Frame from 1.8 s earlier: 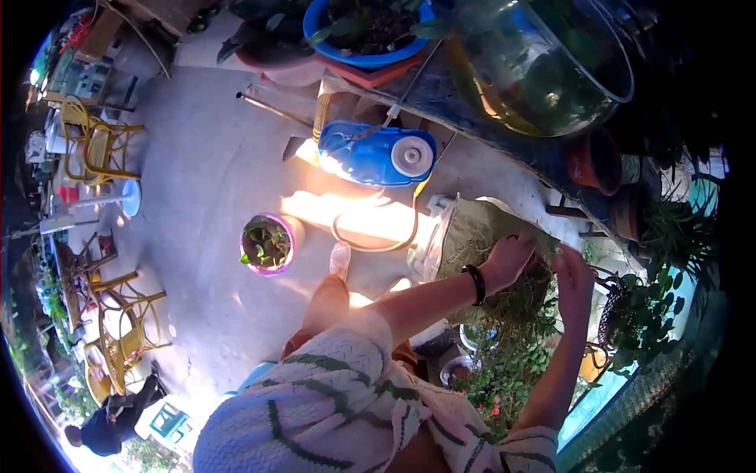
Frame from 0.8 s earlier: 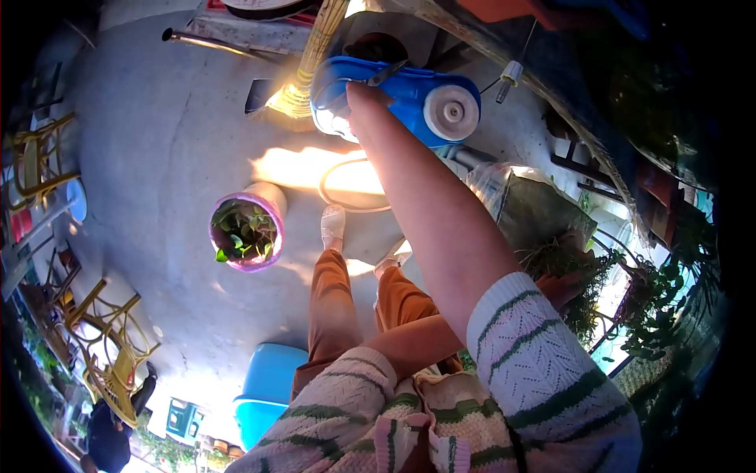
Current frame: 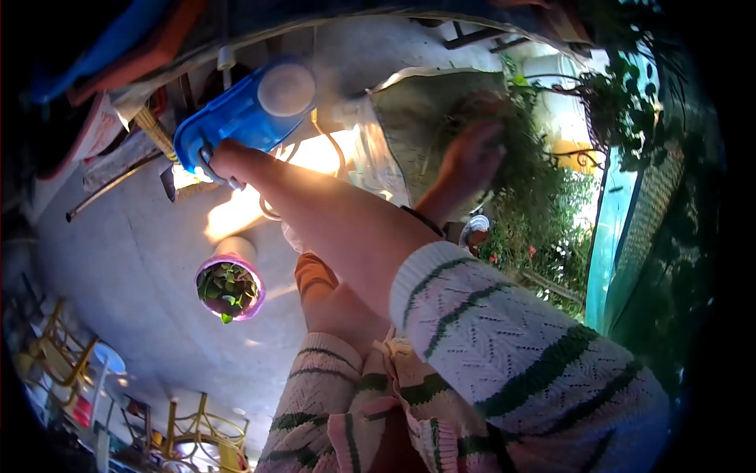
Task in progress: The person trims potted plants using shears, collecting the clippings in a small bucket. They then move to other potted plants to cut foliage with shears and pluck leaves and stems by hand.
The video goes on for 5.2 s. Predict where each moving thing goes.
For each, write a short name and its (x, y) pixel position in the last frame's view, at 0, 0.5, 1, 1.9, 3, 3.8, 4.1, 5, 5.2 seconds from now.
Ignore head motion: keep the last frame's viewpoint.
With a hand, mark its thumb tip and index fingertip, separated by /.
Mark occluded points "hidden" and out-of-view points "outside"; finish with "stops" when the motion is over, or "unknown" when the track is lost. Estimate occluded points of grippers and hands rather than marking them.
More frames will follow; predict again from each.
metal garden shears: (215, 166) (618, 190) (590, 175) (549, 147) (571, 156) (597, 164) (594, 171) (573, 196) (587, 199)
wispy green stem cutting: hidden hidden (506, 147) (491, 121) (463, 115) (236, 299) (219, 343) (225, 289) (225, 289)
left hand: (500, 153)/(498, 130) (481, 110)/(475, 100) (517, 110)/(527, 84) (512, 90)/(517, 86) (509, 100)/(513, 89) (244, 350)/(233, 344) (231, 394)/(225, 387) (241, 359)/(231, 359) (261, 348)/(246, 347)
right hand: (209, 165)/(219, 164) (638, 194)/(594, 172) (599, 186)/(580, 179) (553, 163)/(549, 146) (572, 178)/(573, 149) (600, 168)/(594, 152) (596, 180)/(595, 160) (573, 220)/(572, 196) (585, 221)/(588, 200)

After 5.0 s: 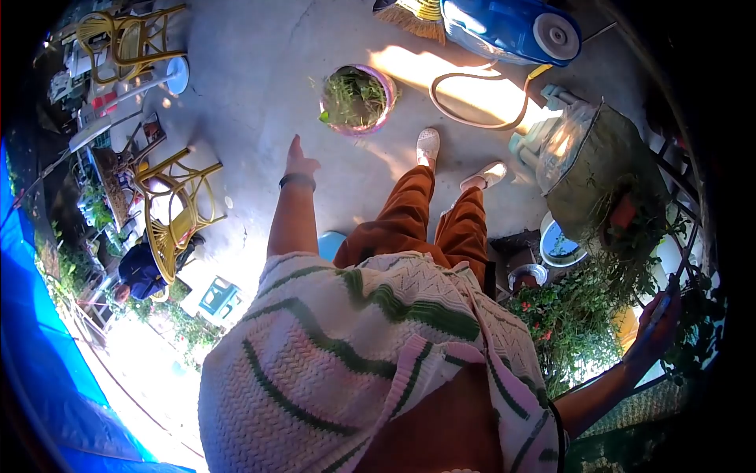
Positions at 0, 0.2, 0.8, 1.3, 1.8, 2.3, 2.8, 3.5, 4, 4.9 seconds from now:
metal garden shears: (671, 287) (674, 301) (641, 346) (644, 335) (670, 274) (664, 261) (661, 260) (665, 306) (672, 301) (651, 343)
thin leafy sprig: hidden hidden hidden (629, 213) (661, 223) (671, 235) (677, 240) (584, 152) (357, 115) (423, 111)
left hand: (311, 148)/(299, 142) (336, 157)/(323, 146) (605, 207)/(617, 199) (643, 197)/(651, 187) (671, 209)/(671, 202) (682, 225)/(682, 215) (685, 228)/(685, 219) (608, 121)/(604, 114) (338, 93)/(337, 93) (474, 136)/(478, 125)
right hand: (664, 296)/(674, 282) (667, 308)/(679, 296) (634, 350)/(646, 338) (634, 340)/(649, 329) (660, 296)/(676, 282) (655, 280)/(671, 265) (652, 280)/(667, 264) (651, 315)/(669, 303) (669, 308)/(677, 293) (635, 345)/(653, 339)

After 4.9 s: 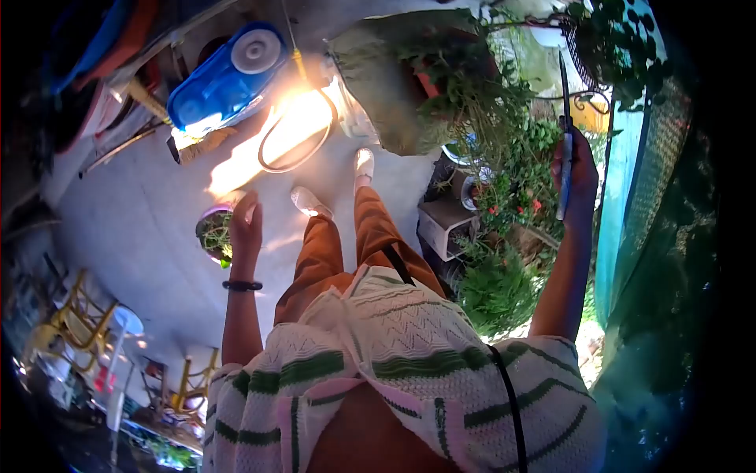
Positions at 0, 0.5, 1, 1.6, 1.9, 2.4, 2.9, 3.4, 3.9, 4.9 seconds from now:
metal garden shears: (567, 132) (566, 161) (570, 159) (556, 125) (537, 101) (538, 100) (539, 100) (525, 89) (507, 81) (495, 82)
bunch of trailing stems with brown ends: (490, 136) (490, 136) (507, 144) outside outside outside outside outside outside outside
left hand: (259, 207)/(255, 196) (454, 109)/(500, 79) (497, 124)/(515, 122) (446, 15)/(445, 7) outside (463, 4)/outside outside (494, 8)/outside (515, 8)/outside outside
right hand: (551, 158)/(565, 127) (561, 168)/(567, 152) (568, 164)/(572, 150) (549, 147)/(558, 121) (541, 127)/(547, 101) (541, 127)/(547, 101) (542, 125)/(549, 102) (526, 106)/(537, 100) (508, 92)/(513, 98) (496, 96)/(504, 96)

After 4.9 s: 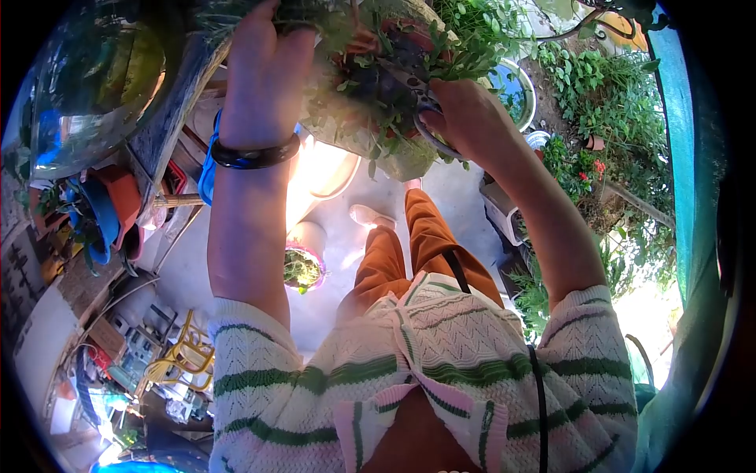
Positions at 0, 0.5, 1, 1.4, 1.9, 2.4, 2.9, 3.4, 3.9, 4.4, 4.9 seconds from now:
metal garden shears: (419, 95) (479, 151) (383, 277) (341, 286) (341, 284) (348, 296) (445, 247) (471, 217) (486, 200) (487, 199) (485, 215)
leafy plant in a reddish pot: (387, 73) (387, 73) (387, 73) (387, 73) (387, 73) (387, 73) (387, 73) (398, 72) stops
bunch of trailing stems with brown ends: (278, 21) (203, 165) (270, 290) (290, 309) (293, 270) stops
left hand: outside (158, 214)/(164, 171) (249, 306)/(252, 292) (276, 322)/(276, 314) (312, 303)/(310, 302) (304, 293)/(304, 287) (325, 213)/(332, 197) (363, 131)/(359, 112) (387, 135)/(382, 125) (380, 166)/(376, 155) (316, 221)/(310, 211)
right hand: (425, 116)/(443, 104) (484, 192)/(478, 155) (395, 295)/(383, 274) (350, 290)/(346, 286) (348, 291)/(343, 282) (352, 306)/(342, 289) (444, 261)/(443, 247) (470, 234)/(469, 222) (486, 213)/(483, 202) (490, 215)/(489, 200) (476, 226)/(487, 214)

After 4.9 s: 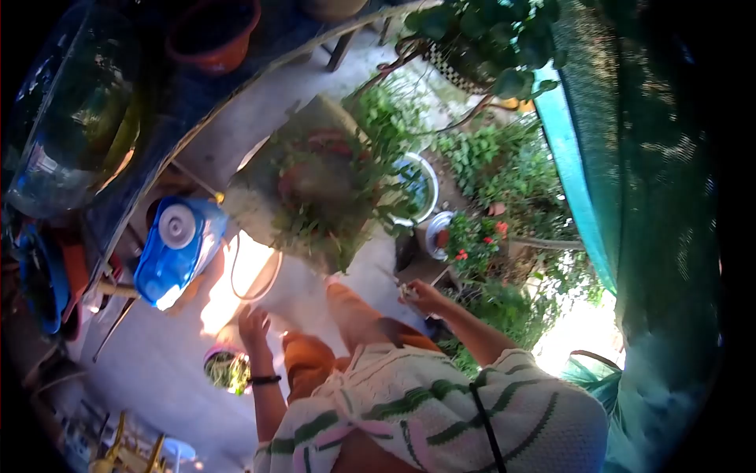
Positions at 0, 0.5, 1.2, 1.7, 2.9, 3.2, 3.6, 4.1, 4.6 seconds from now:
metal garden shears: (405, 291) (344, 330) (250, 381) (263, 375) (236, 379) (250, 359) (244, 363) (226, 397) (214, 422)
left hand: (257, 313)/(249, 306) (230, 359)/(219, 348) (264, 427)/(260, 421) (276, 418)/(272, 410) (271, 414)/(266, 408) (224, 420)/(213, 413) (231, 427)/(222, 420) (220, 445)/(212, 441) (244, 452)/(243, 448)
right hand: (399, 301)/(407, 290) (338, 356)/(333, 352) (259, 389)/(264, 382) (274, 389)/(278, 382) (243, 392)/(246, 372) (257, 372)/(259, 351) (250, 378)/(253, 354) (228, 412)/(236, 389) (221, 439)/(221, 413)

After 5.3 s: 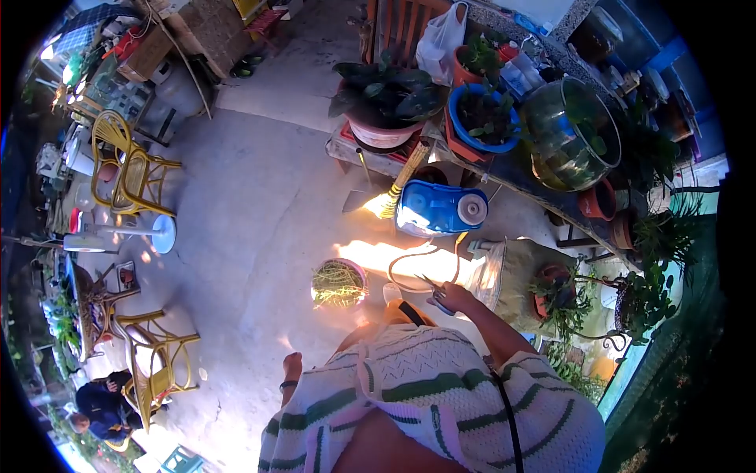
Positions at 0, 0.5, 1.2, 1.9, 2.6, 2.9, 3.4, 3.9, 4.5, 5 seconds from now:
metal garden shears: (436, 292) (442, 288) (424, 274) (378, 284) (347, 308) (355, 304) (328, 291) (307, 293) (176, 284) (135, 274)
left hand: (300, 353)/(299, 355) (308, 356)/(311, 361) (316, 367)/(310, 369) (283, 367)/(278, 368) (256, 352)/(253, 351) (268, 367)/(265, 367) (276, 363)/(268, 360) (241, 371)/(239, 372) (197, 383)/(201, 384) (182, 376)/(185, 376)
right hand: (427, 304)/(442, 292) (437, 298)/(450, 287) (416, 279)/(430, 278) (370, 286)/(381, 288) (340, 309)/(352, 309) (348, 307)/(357, 303) (334, 303)/(334, 287) (305, 301)/(313, 301) (175, 288)/(177, 281) (136, 277)/(136, 272)

